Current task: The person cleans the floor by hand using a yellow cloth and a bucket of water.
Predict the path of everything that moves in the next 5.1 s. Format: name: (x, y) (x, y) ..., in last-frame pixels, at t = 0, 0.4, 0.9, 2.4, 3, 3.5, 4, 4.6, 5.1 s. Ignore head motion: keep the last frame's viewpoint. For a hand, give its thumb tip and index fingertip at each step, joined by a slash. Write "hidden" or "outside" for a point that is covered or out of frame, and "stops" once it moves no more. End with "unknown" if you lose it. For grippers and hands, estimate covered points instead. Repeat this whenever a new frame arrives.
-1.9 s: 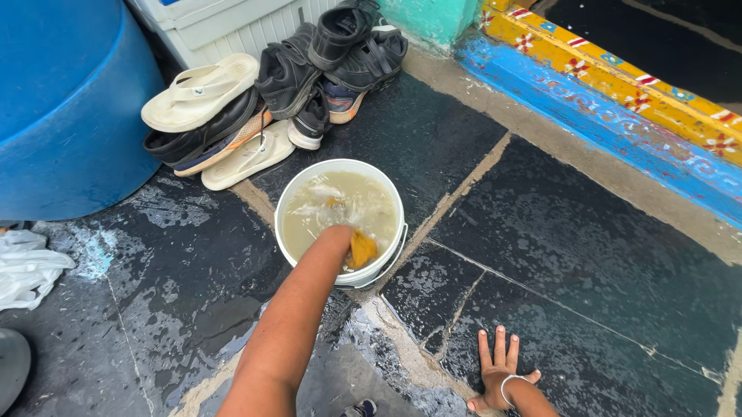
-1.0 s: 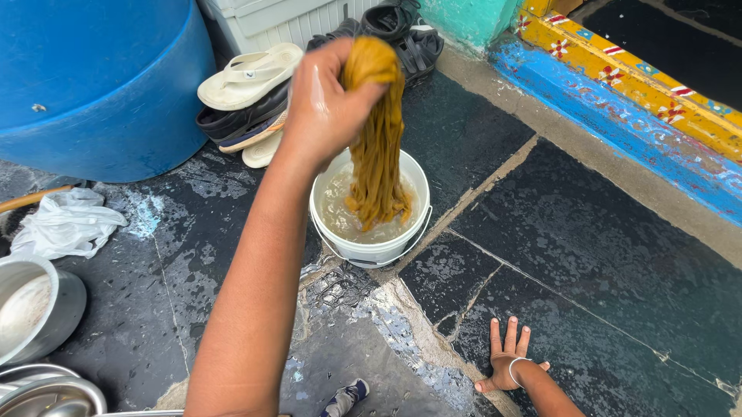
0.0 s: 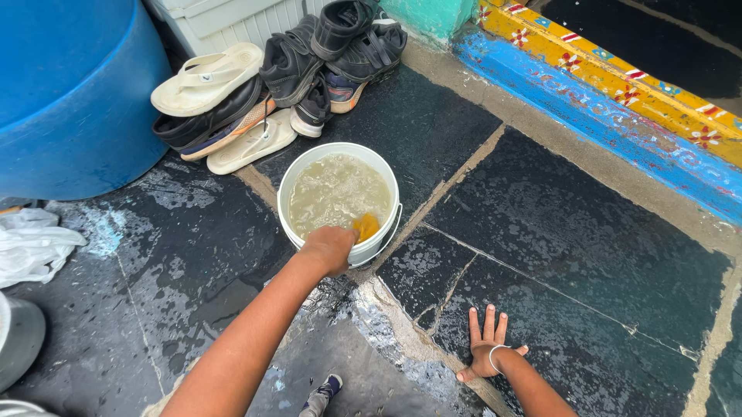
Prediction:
yellow cloth: (365, 227) (356, 246) (327, 331) (271, 267) (298, 290) (321, 299) (317, 294) (312, 320) (318, 313)
white plastic bucket: (340, 206) (334, 226) (308, 297) (297, 313) stops
left hand: (342, 266)/(350, 244) (325, 281)/(338, 267) (284, 365)/(307, 347) (133, 228)/(124, 207) (273, 237)/(335, 240) (334, 327)/(331, 306) (322, 321)/(321, 301) (336, 322)/(347, 294) (344, 300)/(328, 274)
right hand: (453, 380)/(472, 310) (453, 376)/(471, 306) (458, 370)/(477, 304) (318, 302)/(320, 258) (316, 259)/(316, 202) (310, 250)/(327, 242) (309, 242)/(321, 237) (292, 226)/(307, 239) (305, 222)/(319, 236)

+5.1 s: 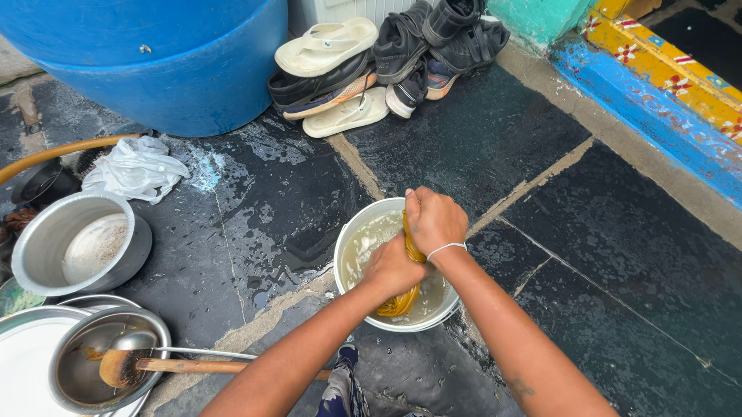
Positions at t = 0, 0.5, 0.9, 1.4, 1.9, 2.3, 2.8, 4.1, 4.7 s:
yellow cloth: (406, 278) (425, 258) (412, 290) (397, 302) (425, 254) (403, 252) (417, 282) (426, 294) (404, 329)
left hand: (435, 271)/(417, 245) (433, 282)/(456, 275) (451, 283)/(452, 264) (432, 260)/(420, 248) (405, 237)/(409, 250) (414, 249)/(429, 258) (425, 266)/(442, 291) (441, 291)/(461, 291) (441, 284)/(438, 275)
right hand: (410, 192)/(417, 209) (473, 193)/(424, 172) (401, 190)/(405, 192) (385, 199)/(390, 197) (441, 176)/(444, 176) (420, 286)/(421, 275) (457, 215)/(429, 214) (476, 207)/(417, 184) (378, 224)/(390, 228)

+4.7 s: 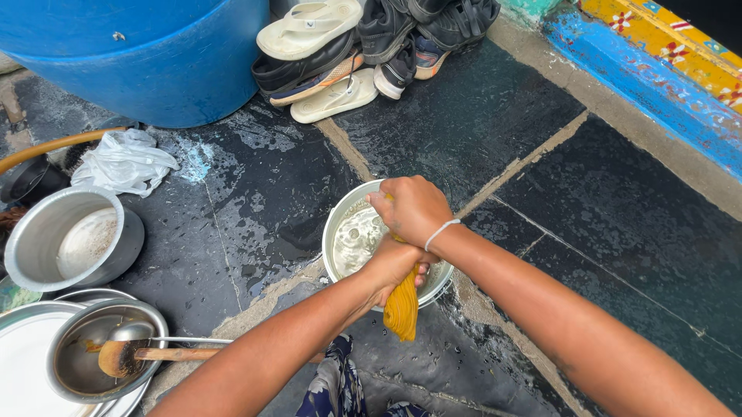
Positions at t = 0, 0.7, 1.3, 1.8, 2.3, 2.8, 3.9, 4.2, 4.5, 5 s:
yellow cloth: (402, 301) (411, 290) (706, 282) (656, 224) (680, 200) (666, 305) (715, 268) outside outside outside
left hand: (438, 256)/(434, 247) (447, 236)/(432, 233) outside/(717, 268) (691, 224)/(674, 218) (558, 174)/(560, 174) (740, 252)/(723, 287) (664, 203)/(643, 184) outside (695, 225)/(673, 166) outside
right hand: (371, 199)/(384, 203) (403, 190)/(420, 181) outside (664, 241)/(652, 214) outside outside/(725, 248) outside outside outside outside

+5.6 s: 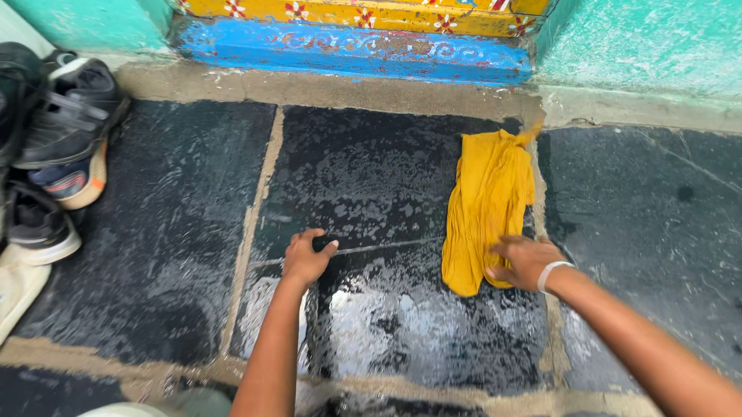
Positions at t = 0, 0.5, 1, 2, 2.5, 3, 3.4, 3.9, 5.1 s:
yellow cloth: (489, 206) (494, 195) (512, 142) (322, 127) (318, 169) (352, 136) (357, 132) (492, 155) (377, 184)
left hand: (336, 245)/(319, 231) (287, 208)/(265, 205) (293, 204)/(266, 199) (297, 199)/(275, 196) (285, 206)/(273, 193) (283, 204)/(272, 194) (283, 203)/(273, 194) (273, 198)/(265, 194) (306, 305)/(248, 299)
right hand: (493, 270)/(494, 242) (473, 165)/(500, 153) (501, 111)/(527, 103) (280, 138)/(276, 117) (339, 154)/(326, 155) (331, 136)/(330, 112) (341, 132)/(336, 110) (482, 158)/(490, 136) (337, 182)/(353, 155)

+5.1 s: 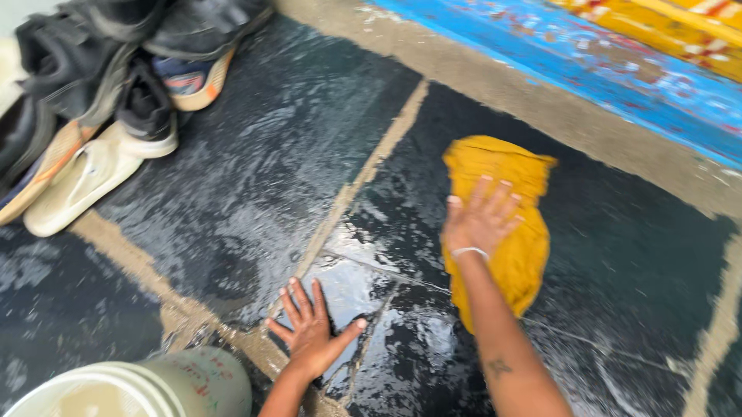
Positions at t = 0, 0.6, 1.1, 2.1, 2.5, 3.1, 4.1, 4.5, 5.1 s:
yellow cloth: (501, 226) (345, 277) (352, 400) (266, 240) (234, 278) (334, 392) (365, 355) (549, 386) outside
left hand: (365, 324)/(310, 282) (345, 317)/(285, 289) (230, 405)/(154, 365) outside/(142, 370) outside/(137, 378) outside/(154, 371) (199, 414)/(160, 370) (187, 404)/(157, 365) (193, 394)/(167, 356)
right hand: (454, 200)/(488, 177) (304, 286)/(298, 248) outside/(318, 401) (221, 247)/(215, 207) (215, 309)/(191, 305) (355, 409)/(342, 399) (357, 339)/(342, 303) (524, 352)/(533, 314) outside/(603, 416)

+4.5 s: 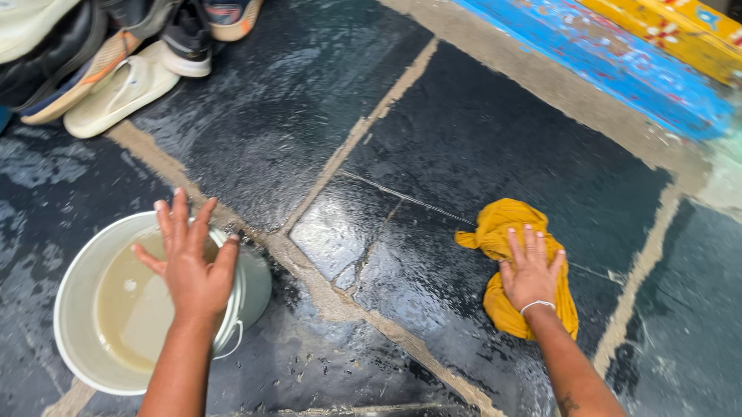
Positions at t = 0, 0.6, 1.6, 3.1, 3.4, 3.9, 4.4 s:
yellow cloth: (522, 266) (537, 350) (380, 272) (635, 403) stops
white plastic bucket: (156, 303) (156, 303) (156, 303) (157, 303) (150, 312) (211, 301) (547, 288)
left hand: (239, 239)/(218, 203) (241, 236)/(223, 202) (232, 232)/(212, 198) (68, 266)/(81, 279) (86, 283)/(86, 286) (143, 273)/(142, 243) (478, 235)/(488, 204)
right hand: (501, 262)/(511, 230) (512, 323)/(558, 316) (414, 247)/(401, 228) (546, 319)/(584, 306) (248, 296)/(267, 262) (297, 288)/(303, 254) (592, 309)/(597, 284)

